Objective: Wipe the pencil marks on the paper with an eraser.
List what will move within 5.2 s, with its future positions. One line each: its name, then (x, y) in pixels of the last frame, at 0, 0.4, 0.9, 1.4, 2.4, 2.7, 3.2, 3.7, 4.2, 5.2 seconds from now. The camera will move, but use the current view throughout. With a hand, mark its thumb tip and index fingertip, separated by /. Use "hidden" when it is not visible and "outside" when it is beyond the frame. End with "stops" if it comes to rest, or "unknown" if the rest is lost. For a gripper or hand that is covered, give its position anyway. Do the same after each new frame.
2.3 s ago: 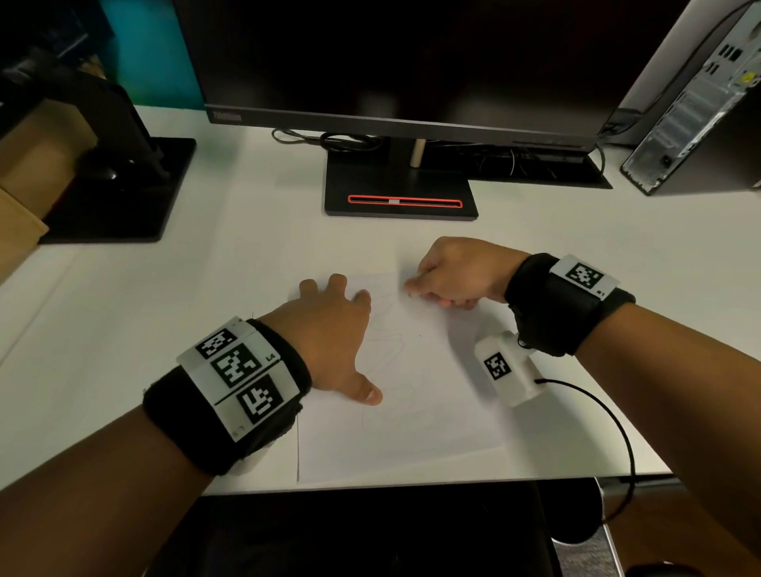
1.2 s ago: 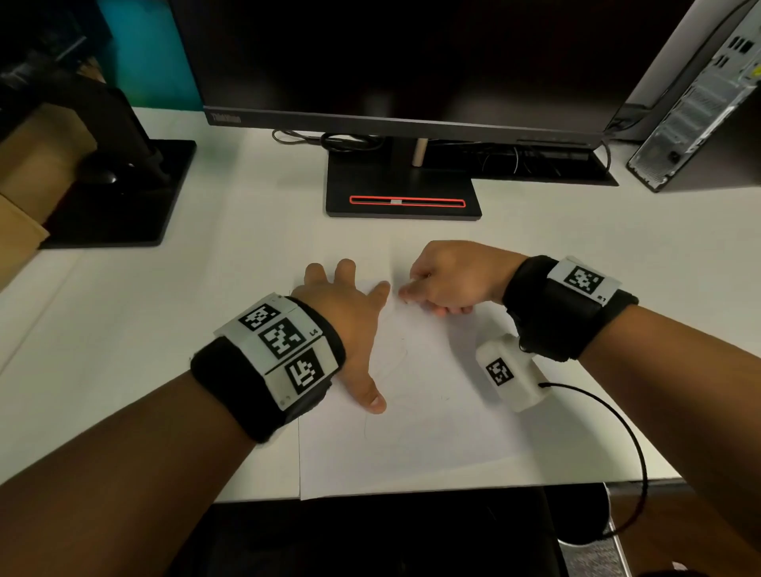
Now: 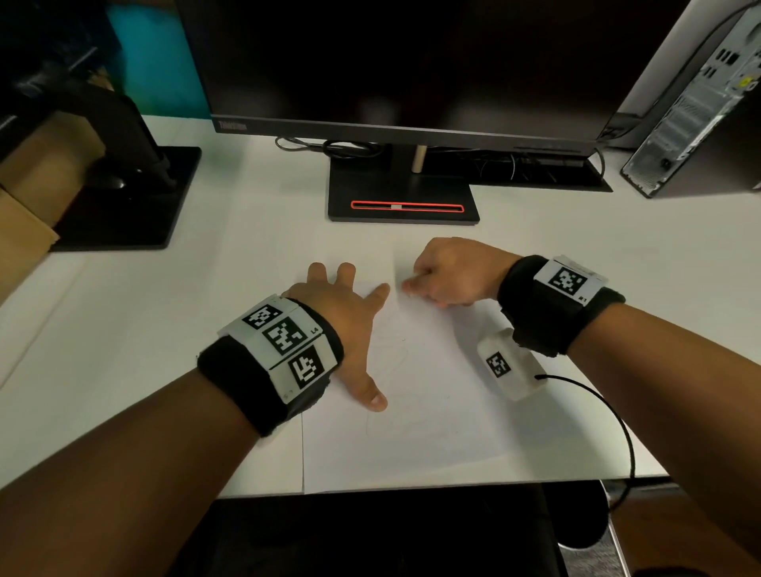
small white eraser: hidden hidden hidden (393, 321) (489, 322) (551, 315) (532, 326) (549, 344) (484, 387) (483, 408)
white paper sheet with pencil marks: (402, 379) (402, 379) (402, 379) (402, 379) (402, 379) (402, 379) (402, 379) (402, 379) (423, 371) (431, 375)
left hand: (378, 409)/(383, 288) (377, 407)/(382, 287) (376, 409)/(381, 288) (376, 433)/(368, 296) (374, 431)/(375, 300) (350, 458)/(375, 305) (349, 457)/(373, 304) (352, 459)/(373, 305) (368, 447)/(410, 333) (382, 480)/(419, 337)
right hand: (401, 282)/(433, 301) (395, 301)/(434, 315) (402, 293)/(435, 312) (387, 312)/(378, 350) (484, 318)/(472, 340) (549, 314)/(545, 327) (533, 319)/(530, 338) (546, 337)/(546, 361) (483, 387)/(496, 418) (475, 412)/(510, 438)

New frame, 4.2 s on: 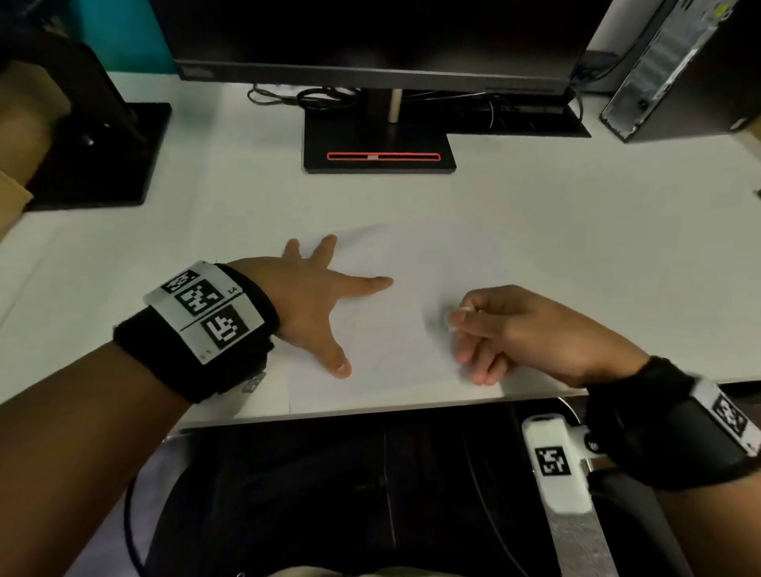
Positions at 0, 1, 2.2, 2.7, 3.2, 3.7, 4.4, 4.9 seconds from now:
small white eraser: (454, 318) (454, 338) (425, 353) (437, 322) (417, 354) (424, 315) (414, 307) (414, 327)
left hand: (348, 376)/(386, 274) (360, 401)/(395, 277) stops
right hand: (453, 317)/(465, 345) (447, 341)/(479, 363) (420, 350)/(457, 366) (430, 325)/(464, 343) (412, 351)/(452, 366) (416, 317)/(451, 333) (409, 309)/(444, 323) (409, 326)/(451, 336)

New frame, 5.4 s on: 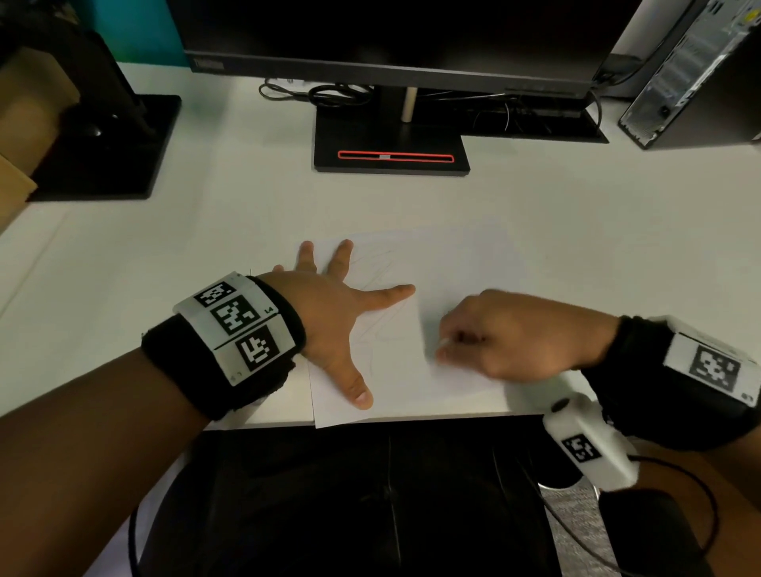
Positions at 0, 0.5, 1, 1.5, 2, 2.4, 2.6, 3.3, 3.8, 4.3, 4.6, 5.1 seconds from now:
small white eraser: (440, 347) (442, 325) (409, 371) (413, 321) (395, 358) (394, 366) (403, 318) (395, 315) (377, 355) (383, 344) (399, 321) (405, 307)
white paper sheet with pencil marks: (415, 315) (415, 315) (415, 315) (415, 315) (415, 315) (415, 315) (415, 315) (415, 315) (415, 315) (415, 315) (422, 311) (427, 305)
left hand: (367, 411)/(405, 283) (369, 411)/(408, 282) (367, 411)/(407, 283) (368, 407)/(407, 280) (368, 409)/(408, 282) (367, 407)/(407, 282) (369, 408)/(403, 280) (369, 409)/(401, 285) (370, 408)/(403, 284) (373, 409)/(407, 285) (378, 402)/(408, 273) (381, 394)/(397, 279)
right hand: (434, 347)/(474, 356) (434, 328)/(474, 341) (402, 373)/(443, 378) (407, 320)/(448, 333) (392, 359)/(435, 367) (390, 366)/(434, 373) (399, 316)/(429, 332) (390, 315)/(424, 327) (378, 354)/(394, 370) (380, 345)/(403, 367) (396, 323)/(417, 347) (400, 307)/(437, 320)

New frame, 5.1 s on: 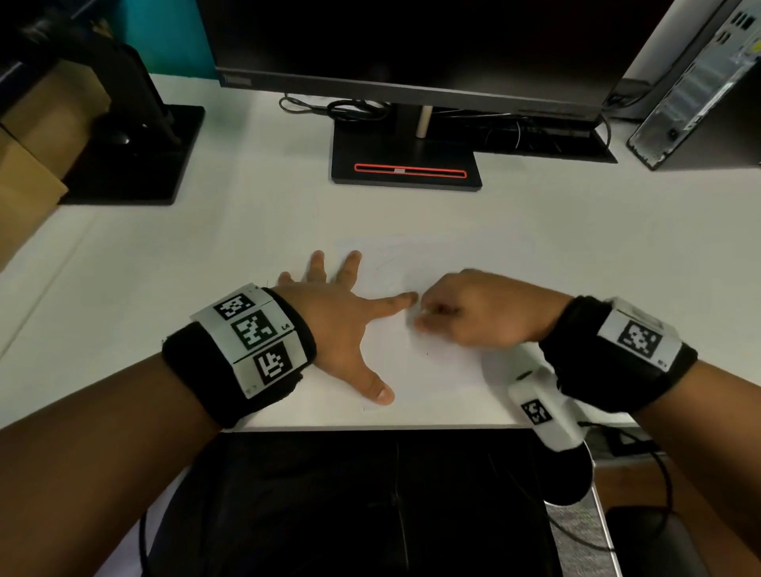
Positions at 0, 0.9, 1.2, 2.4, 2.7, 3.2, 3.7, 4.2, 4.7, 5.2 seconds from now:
small white eraser: (419, 318) (401, 336) (395, 328) (420, 296) (416, 306) (439, 289) (440, 289) (465, 291) (467, 296) (480, 272)
left hand: (394, 402)/(411, 289) (392, 402)/(409, 286) (389, 403)/(389, 270) (389, 402)/(379, 271) (389, 402)/(379, 271) (389, 403)/(379, 271) (387, 404)/(379, 271) (385, 406)/(381, 273) (379, 413)/(380, 273) (377, 416)/(381, 275)
right hand: (414, 317)/(449, 331) (403, 337)/(435, 350) (394, 328)/(435, 334) (416, 296)/(455, 309) (415, 306)/(454, 314) (435, 289)/(475, 300) (436, 290)/(473, 300) (467, 294)/(502, 306) (472, 295)/(441, 316) (480, 274)/(467, 287)

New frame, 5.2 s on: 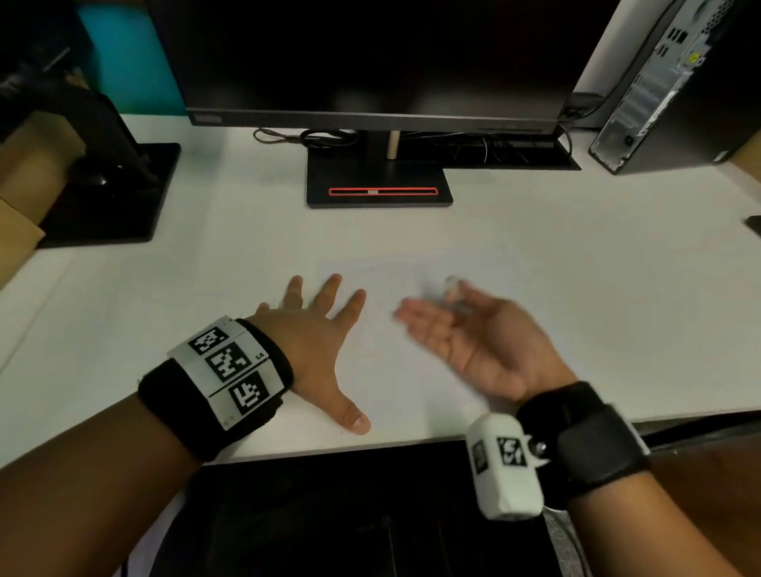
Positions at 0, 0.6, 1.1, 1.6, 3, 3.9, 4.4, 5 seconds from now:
small white eraser: (452, 285) (555, 272) (536, 273) (518, 236) (415, 356) (464, 288) (382, 339) (362, 353)
left hand: (361, 436)/(359, 295) (363, 437)/(360, 295) (341, 438)/(350, 291) (344, 440)/(350, 291) (345, 436)/(349, 293) (353, 433)/(349, 291) (363, 399)/(342, 287) (363, 397)/(335, 285)
right hand: (453, 288)/(439, 301) (548, 273)/(551, 281) (535, 272)/(533, 282) (519, 239)/(515, 246) (412, 357)/(444, 374) (461, 290)/(459, 298) (383, 334)/(415, 356) (363, 344)/(392, 364)

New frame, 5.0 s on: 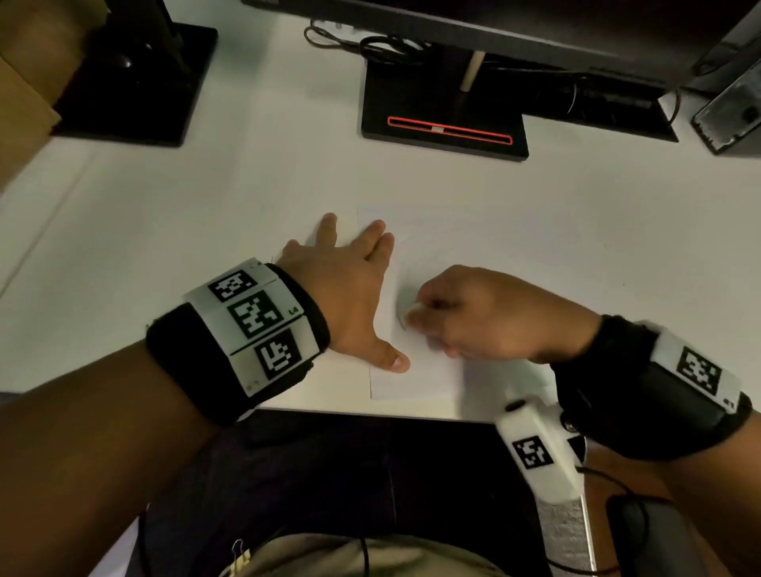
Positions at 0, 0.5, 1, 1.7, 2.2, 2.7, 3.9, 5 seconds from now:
small white eraser: (409, 316) (412, 307) (419, 280) (392, 292) (426, 254) (418, 289) (463, 275) (442, 261)
right hand: (412, 307)/(439, 333) (410, 302)/(441, 323) (416, 273)/(441, 299) (394, 286)/(425, 306) (420, 252)/(448, 277) (419, 283)/(450, 305) (468, 274)/(492, 294) (446, 258)/(469, 281)

